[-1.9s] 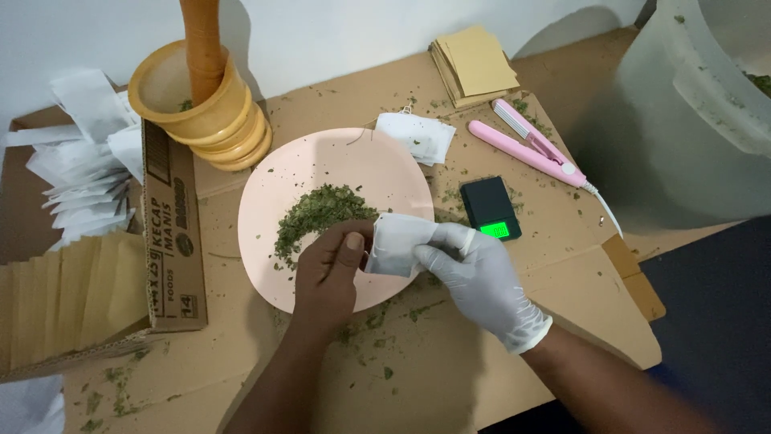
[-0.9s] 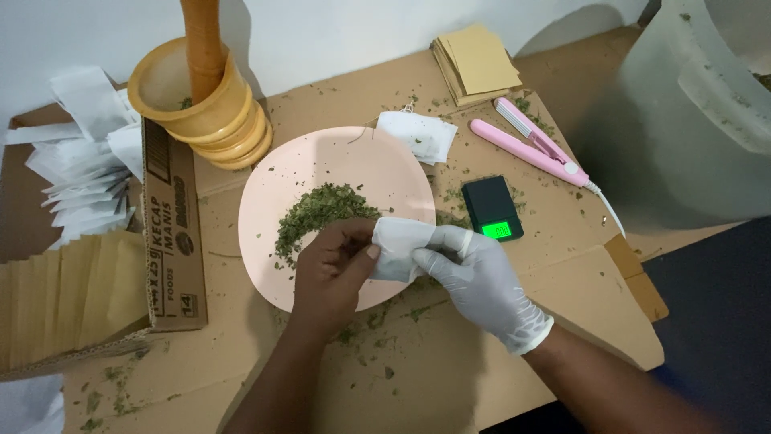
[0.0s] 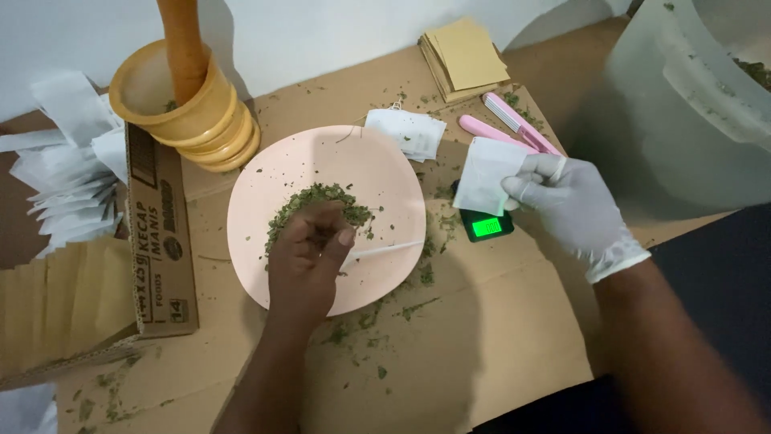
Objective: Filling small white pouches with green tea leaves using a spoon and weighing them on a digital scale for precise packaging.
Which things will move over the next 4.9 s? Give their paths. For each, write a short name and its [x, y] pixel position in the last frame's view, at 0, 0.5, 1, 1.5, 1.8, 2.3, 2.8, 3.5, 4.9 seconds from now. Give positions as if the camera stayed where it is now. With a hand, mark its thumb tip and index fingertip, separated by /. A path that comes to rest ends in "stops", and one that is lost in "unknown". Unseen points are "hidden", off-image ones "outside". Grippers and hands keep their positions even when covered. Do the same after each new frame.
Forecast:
right hand: [509, 185]/[505, 172] [504, 187]/[501, 172] [502, 188]/[504, 168] [507, 183]/[511, 164] [517, 170]/[516, 162] [522, 164]/[519, 159] [521, 165]/[520, 158] [520, 165]/[518, 160] [499, 169]/[503, 148]

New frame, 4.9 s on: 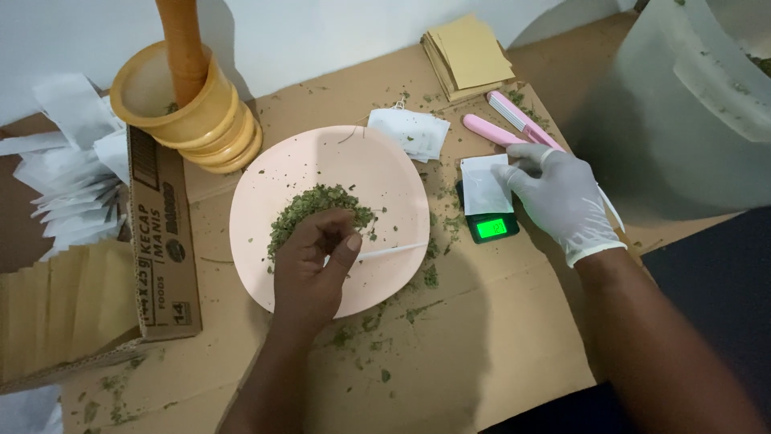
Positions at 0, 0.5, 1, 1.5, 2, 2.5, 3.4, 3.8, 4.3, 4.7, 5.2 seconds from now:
small white tea pouch: [485, 184] [472, 171] [343, 231] [256, 207] stops
white plastic spoon: [376, 253] [376, 253] [365, 256] [357, 259] [376, 251] [366, 236] [336, 253] [372, 244] [354, 235] [347, 239] [330, 260]
left hand: [351, 237]/[348, 211] [351, 233]/[348, 209] [352, 239]/[343, 211] [245, 208]/[246, 207] [242, 210]/[244, 201] [244, 209]/[249, 204] [239, 203]/[244, 196] [226, 204]/[243, 199] [233, 205]/[242, 201] [234, 205]/[244, 200] [218, 200]/[246, 196]
right hand: [503, 170]/[507, 148] [485, 171]/[494, 131] [366, 238]/[369, 190] [373, 264]/[370, 251] [390, 246]/[392, 241] [381, 232]/[394, 236] [355, 250]/[354, 249] [392, 246]/[388, 236] [373, 242]/[370, 230] [368, 246]/[362, 235] [345, 258]/[345, 254]

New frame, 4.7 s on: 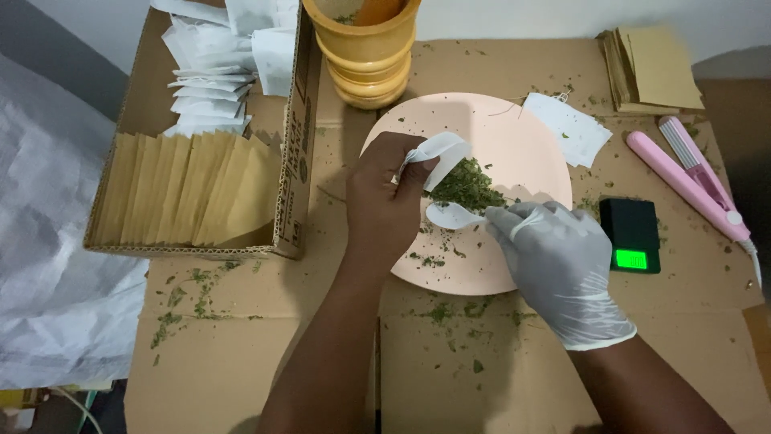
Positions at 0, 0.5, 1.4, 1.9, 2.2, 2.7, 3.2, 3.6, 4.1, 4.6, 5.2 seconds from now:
white plastic spoon: [473, 218] [462, 234] [472, 213] [475, 237] [487, 224] [478, 209] [474, 210] [482, 214] [484, 217] [480, 231] [487, 228]
left hand: [425, 146]/[432, 144] [414, 135]/[436, 141] [427, 148]/[432, 144] [425, 147]/[433, 142] [431, 155]/[435, 149] [431, 147]/[436, 145] [429, 149]/[434, 145] [429, 149]/[436, 149] [428, 149]/[435, 148] [430, 149]/[433, 146] [429, 159]/[440, 150]
right hand: [497, 232]/[493, 219] [483, 237]/[482, 233] [492, 219]/[494, 217] [502, 244]/[499, 234] [504, 225]/[506, 221] [501, 223]/[494, 208] [499, 220]/[493, 207] [505, 221]/[503, 211] [508, 229]/[503, 220] [504, 243]/[498, 230] [508, 229]/[502, 221]

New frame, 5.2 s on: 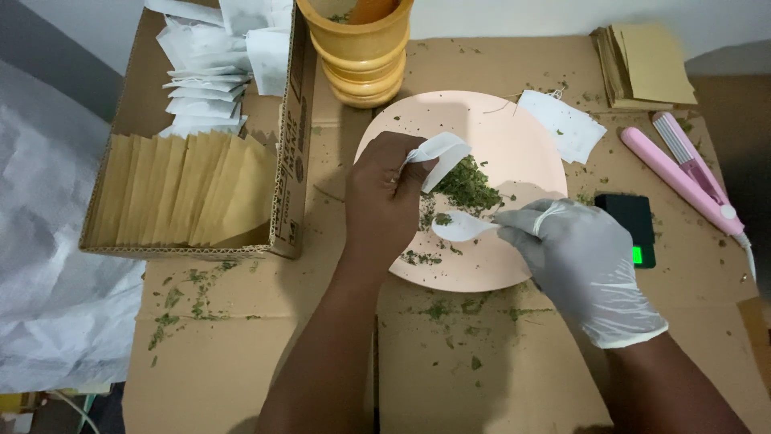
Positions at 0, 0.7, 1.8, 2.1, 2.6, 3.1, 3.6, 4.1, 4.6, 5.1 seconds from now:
small white tea pouch: [442, 158] [445, 159] [461, 182] [484, 202] [490, 209] [497, 203] [478, 188] [474, 190] [502, 207] [494, 212]
white plastic spoon: [483, 225] [488, 236] [569, 181] [591, 181] [587, 184] [585, 177] [608, 156] [505, 224] stops
left hand: [424, 157]/[434, 148] [426, 159]/[434, 149] [444, 177]/[453, 168] [468, 194]/[439, 213] [481, 200]/[445, 219] [484, 198]/[469, 222] [464, 177]/[476, 172] [467, 177]/[466, 158] [485, 180]/[481, 154] [481, 188]/[481, 171]
right hand: [504, 226]/[498, 218] [510, 237]/[505, 231] [588, 189]/[584, 173] [597, 191]/[591, 170] [590, 194]/[584, 169] [585, 178]/[577, 183] [601, 168]/[609, 149] [502, 221]/[496, 207] [524, 203]/[526, 184] [514, 206]/[515, 190]

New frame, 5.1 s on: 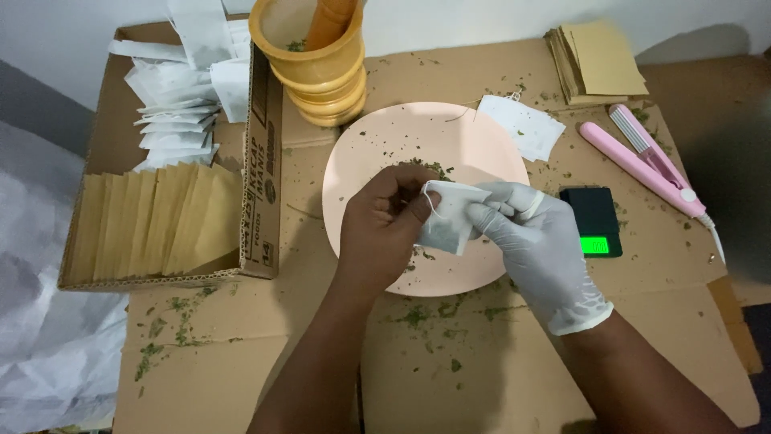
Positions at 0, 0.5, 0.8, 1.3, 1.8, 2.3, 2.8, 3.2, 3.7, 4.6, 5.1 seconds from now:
small white tea pouch: [451, 217] [450, 225] [446, 225] [447, 226] [450, 217] [458, 237] [468, 238] [454, 226] [450, 222] stops
left hand: [433, 195]/[432, 179] [431, 226]/[439, 158] [404, 202]/[419, 159] [429, 198]/[427, 173] [439, 201]/[432, 174] [455, 212]/[452, 185] [464, 219]/[462, 210] [444, 207]/[440, 197] [439, 199]/[434, 194] stops
right hand: [470, 209]/[470, 194] [471, 210]/[467, 195] [471, 212]/[470, 202] [466, 213]/[464, 205] [468, 213]/[471, 177] [468, 228]/[468, 187] [480, 230]/[475, 184] [627, 204]/[612, 164] [619, 218]/[600, 187] [616, 217]/[598, 186] [654, 240]/[620, 211]

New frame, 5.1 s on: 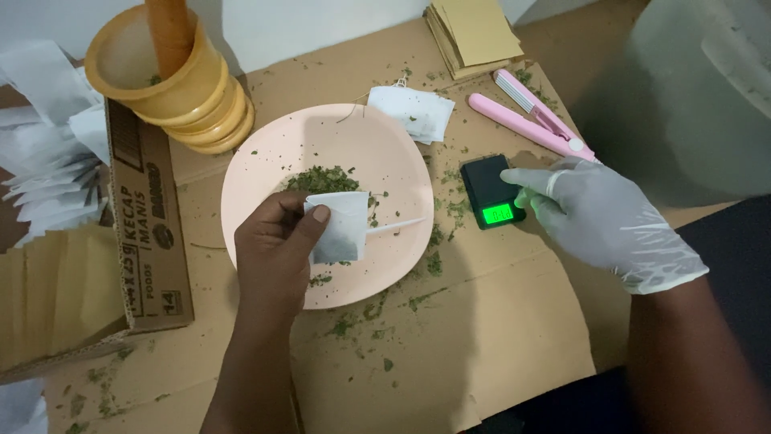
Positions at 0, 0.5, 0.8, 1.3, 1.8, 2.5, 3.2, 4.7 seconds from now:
small white tea pouch: [337, 227] [337, 228] [337, 228] [352, 234] [365, 235] [430, 190] [493, 167] [490, 172]
left hand: [321, 210]/[320, 204] [321, 211]/[320, 203] [323, 211]/[320, 202] [337, 218]/[336, 212] [342, 214]/[344, 208] [351, 220]/[358, 201] stops
right hand: [541, 198]/[510, 176] [537, 200]/[505, 179] [538, 203]/[505, 179] [478, 208]/[461, 169] [389, 248]/[379, 221] [455, 205]/[451, 186] [520, 171]/[509, 165] [533, 157]/[532, 147]

